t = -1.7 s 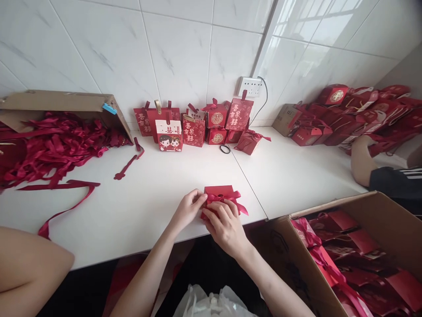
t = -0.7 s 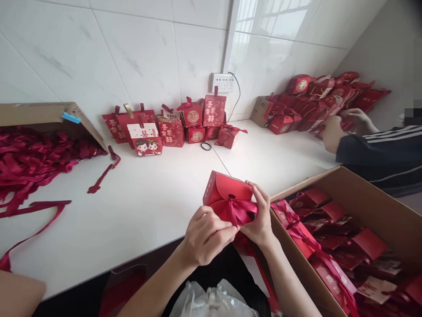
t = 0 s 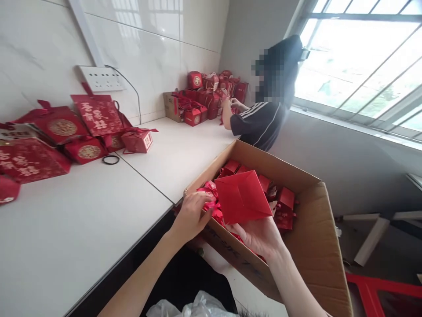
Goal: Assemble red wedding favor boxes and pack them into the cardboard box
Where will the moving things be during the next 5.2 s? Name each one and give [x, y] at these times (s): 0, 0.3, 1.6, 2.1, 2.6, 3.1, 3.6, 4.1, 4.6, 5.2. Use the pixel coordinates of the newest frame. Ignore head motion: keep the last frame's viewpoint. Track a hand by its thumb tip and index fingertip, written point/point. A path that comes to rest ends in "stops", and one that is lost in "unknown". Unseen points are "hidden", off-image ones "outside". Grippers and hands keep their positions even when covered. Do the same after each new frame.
red favor box with ribbon bow and gold emblem: [243, 197] [272, 209] [280, 237] hidden hidden hidden hidden hidden hidden hidden
red favor box with ribbon bow and gold characters: [137, 140] [137, 140] [137, 140] [137, 140] [137, 140] [115, 156] [15, 296] [14, 303] [21, 300] [18, 294]
left hand: [209, 208]/[212, 204] [213, 216]/[214, 219] [214, 214]/[213, 218] [212, 219]/[214, 219] [133, 229]/[140, 226] [84, 251]/[84, 239] outside outside outside outside
right hand: [256, 194]/[233, 199] [279, 211]/[285, 200] [295, 254]/[286, 230] unknown

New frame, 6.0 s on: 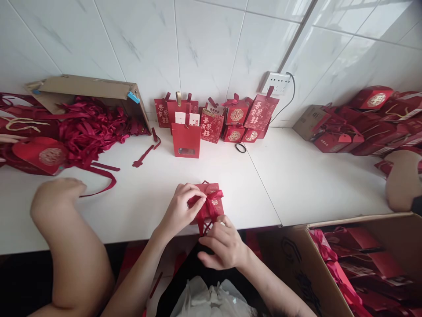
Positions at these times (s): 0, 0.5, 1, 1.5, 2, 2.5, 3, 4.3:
red favor box with ribbon bow and gold characters: [207, 203] [206, 203] [206, 204] [228, 194] [381, 261] outside hidden hidden
left hand: [203, 197]/[206, 200] [194, 192]/[189, 193] [193, 194]/[187, 207] [237, 221]/[236, 228] [301, 207]/[300, 213] [331, 257]/[325, 260] [331, 256]/[323, 261] [246, 174]/[246, 166]
right hand: [201, 251]/[202, 246] [215, 189]/[226, 201] [221, 193]/[224, 198] [227, 211]/[257, 185] outside/[366, 243] outside unknown

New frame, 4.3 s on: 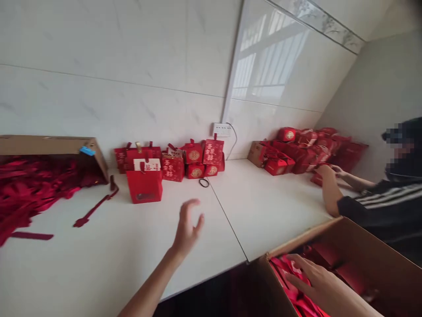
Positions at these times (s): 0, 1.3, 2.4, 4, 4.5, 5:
red favor box with clear window: [145, 186] [163, 244] [160, 244] hidden [157, 248] [163, 244]
left hand: [200, 214]/[199, 205] [152, 227]/[162, 222] [153, 224]/[162, 214] unknown

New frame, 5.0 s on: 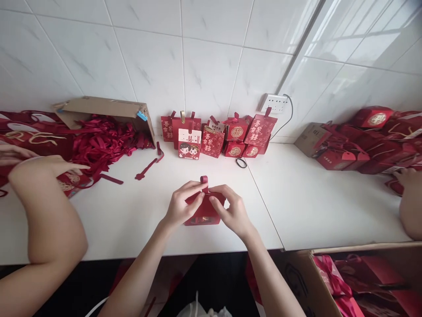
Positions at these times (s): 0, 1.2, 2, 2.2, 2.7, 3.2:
red favor box with clear window: [204, 209] [203, 211] [243, 231] [244, 225] [308, 280] [348, 253]
left hand: [202, 193]/[210, 185] [199, 203]/[191, 175] [225, 220]/[221, 191] [226, 210]/[225, 195] [283, 310]/[281, 245] [357, 312]/[316, 237]
right hand: [212, 198]/[208, 193] [214, 199]/[216, 184] unknown

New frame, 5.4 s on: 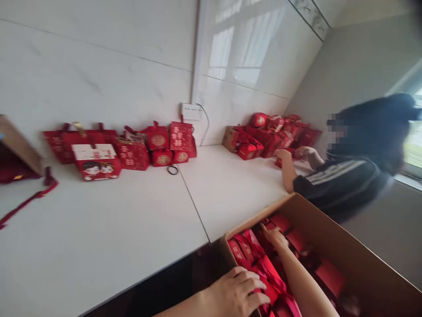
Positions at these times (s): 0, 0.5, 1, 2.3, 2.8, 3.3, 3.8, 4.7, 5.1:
favor box with cartoon wedding couple: [96, 163] [98, 165] [116, 188] [115, 241] [116, 241] [117, 242] [120, 241] [119, 247] [115, 255]
left hand: [260, 314]/[264, 292] [95, 158]/[83, 145] [87, 183]/[90, 187] [101, 219]/[114, 204] [103, 222]/[114, 207] [101, 224]/[114, 209] [106, 223]/[101, 209] [79, 268]/[90, 240] [65, 284]/[84, 249]

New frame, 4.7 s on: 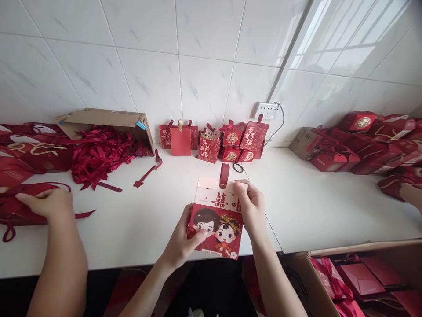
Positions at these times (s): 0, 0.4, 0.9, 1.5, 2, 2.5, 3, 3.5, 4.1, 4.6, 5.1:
favor box with cartoon wedding couple: [216, 219] [220, 225] [228, 201] [239, 220] [220, 211] [215, 198] [217, 203] [218, 201] [217, 201] stops
left hand: [208, 225]/[205, 208] [209, 234]/[208, 213] [213, 231]/[196, 192] [223, 250]/[197, 195] [230, 235]/[201, 186] [217, 205]/[207, 184] [209, 199]/[206, 181] [207, 200]/[208, 185] [209, 200]/[210, 189] [209, 202]/[211, 187] [204, 198]/[207, 180]
right hand: [234, 182]/[229, 190] [242, 184]/[235, 194] [277, 189]/[264, 191] [259, 190]/[249, 195] [233, 193]/[216, 192] [223, 208]/[222, 189] [219, 208]/[220, 205] [219, 204]/[224, 200] [221, 211]/[221, 202] [219, 210]/[226, 188] [214, 214]/[229, 185]

